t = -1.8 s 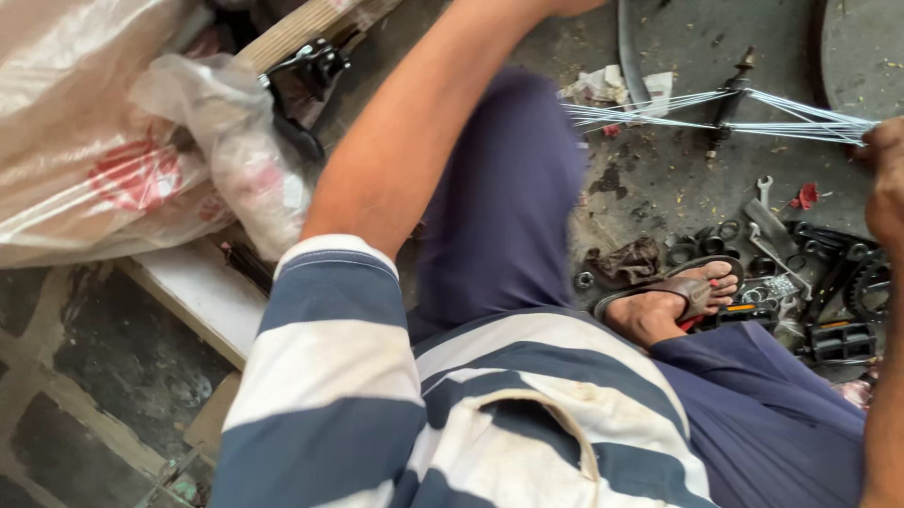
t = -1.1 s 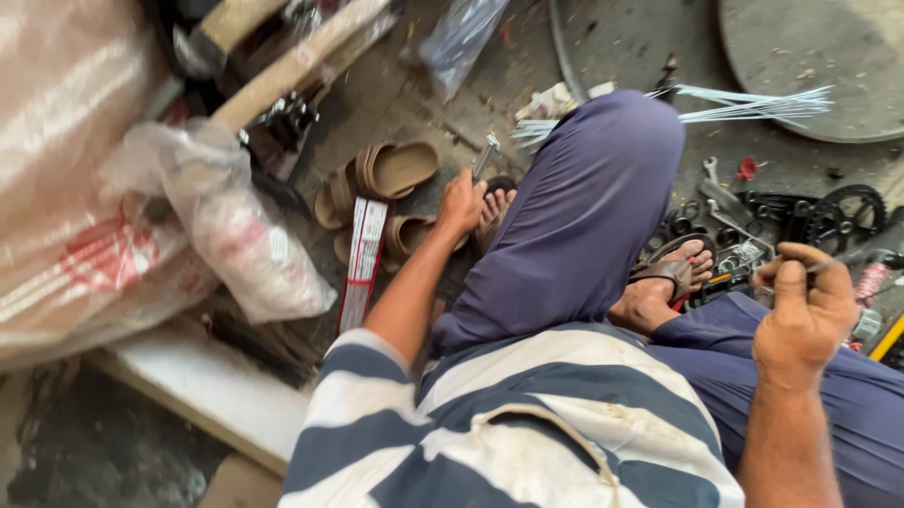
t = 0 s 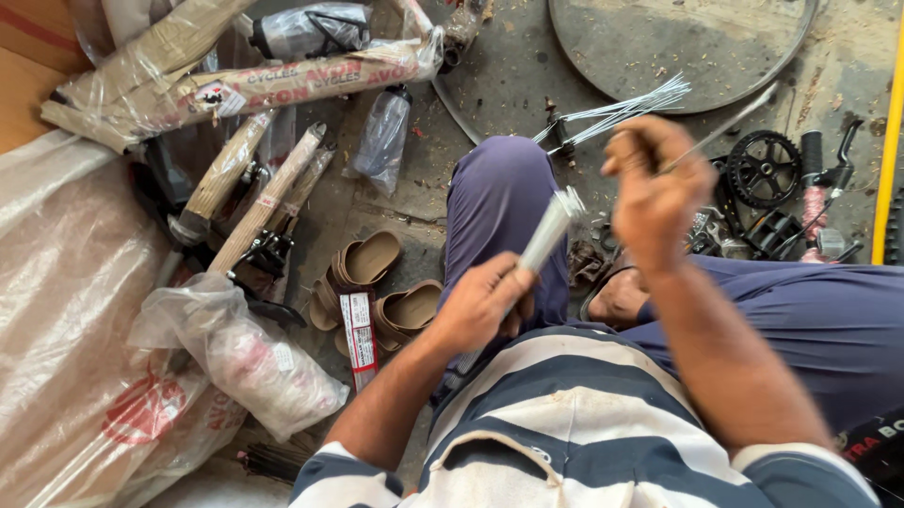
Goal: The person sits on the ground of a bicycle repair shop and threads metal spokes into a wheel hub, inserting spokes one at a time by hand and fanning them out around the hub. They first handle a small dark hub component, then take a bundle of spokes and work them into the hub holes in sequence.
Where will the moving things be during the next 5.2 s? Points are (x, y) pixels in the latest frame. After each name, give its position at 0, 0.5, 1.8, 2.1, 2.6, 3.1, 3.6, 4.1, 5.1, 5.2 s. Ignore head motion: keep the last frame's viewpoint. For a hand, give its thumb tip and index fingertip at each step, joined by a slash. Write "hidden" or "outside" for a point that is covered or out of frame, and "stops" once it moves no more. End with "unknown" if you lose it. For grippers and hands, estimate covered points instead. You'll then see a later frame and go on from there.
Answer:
thick bundle of silver spokes: (520, 271) (516, 261) (515, 260) (525, 267) (545, 245) (373, 266) hidden hidden hidden hidden
small bunch of silver spokes: (692, 148) (622, 175) (597, 199) (670, 168) (679, 160) (609, 184) (578, 194) (691, 113) (862, 109) (870, 104)
left hand: (529, 272)/(533, 286) (539, 250)/(536, 225) (542, 242)/(536, 239) (549, 263)/(543, 263) (557, 252)/(548, 251) (386, 253)/(389, 261) (445, 360)/(443, 347) (333, 203)/(320, 191) (590, 130)/(590, 118) (586, 129)/(586, 116)
right hand: (607, 139)/(609, 131) (549, 215)/(550, 193) (561, 210)/(546, 226) (694, 127)/(650, 166) (735, 106)/(679, 145) unknown

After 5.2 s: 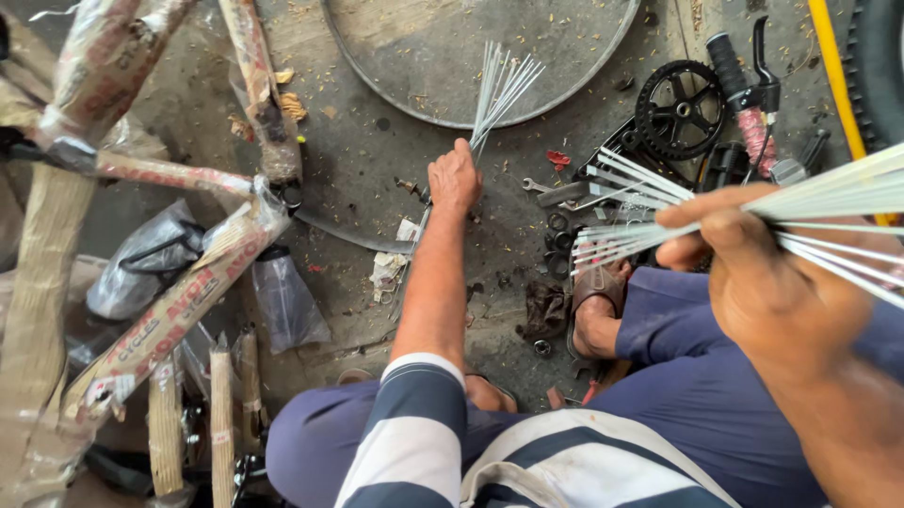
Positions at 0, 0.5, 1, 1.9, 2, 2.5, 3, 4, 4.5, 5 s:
black wheel hub with threaded spokes: (444, 196) (419, 270) (395, 361) (379, 337) (378, 335) (374, 352) (374, 351) (390, 316) (392, 306) (397, 299)
small bunch of silver spokes: (742, 219) (721, 317) outside (444, 488) (444, 457) (453, 413) (439, 392) (469, 385) (513, 411) (494, 457)
left hand: (475, 159)/(466, 147) (395, 183)/(362, 190) (295, 296)/(291, 285) (297, 274)/(303, 270) (293, 272)/(303, 268) (287, 285)/(302, 282) (289, 286)/(301, 280) (300, 264)/(310, 253) (301, 257)/(312, 247) (304, 253)/(319, 243)
right hand: (727, 212)/(693, 220) (686, 329)/(657, 282) outside/(561, 504) (410, 478)/(388, 481) (403, 448)/(378, 454) (391, 420)/(392, 421) (390, 388)/(382, 405) (414, 403)/(417, 370) (459, 427)/(448, 374) (431, 472)/(426, 422)

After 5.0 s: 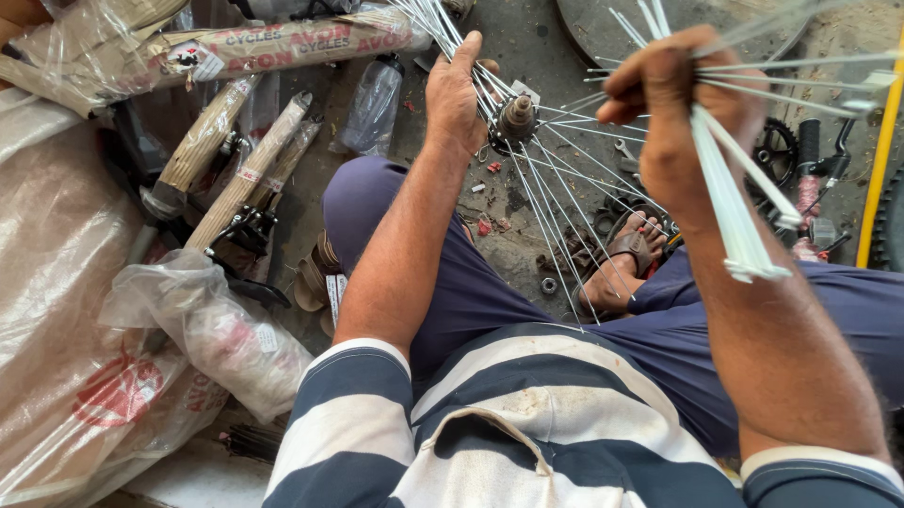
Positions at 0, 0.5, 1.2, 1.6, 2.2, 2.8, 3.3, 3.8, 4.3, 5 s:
black wheel hub with threaded spokes: (516, 119) (514, 116) (517, 118) (518, 114) (521, 114) (522, 111) (530, 111) (535, 110) (536, 110) (533, 95)
small bunch of silver spokes: (692, 92) (720, 99) (625, 90) (734, 81) (679, 117) (694, 112) (586, 131) (705, 108) (672, 84) (720, 92)
right hand: (655, 63)/(625, 76) (692, 60)/(669, 62) (616, 59)/(599, 54) (693, 51)/(681, 44) (641, 93)/(632, 91) (647, 89)/(647, 74) (551, 145)/(543, 132) (632, 39)/(657, 37) (612, 32)/(636, 24) (658, 77)/(667, 66)

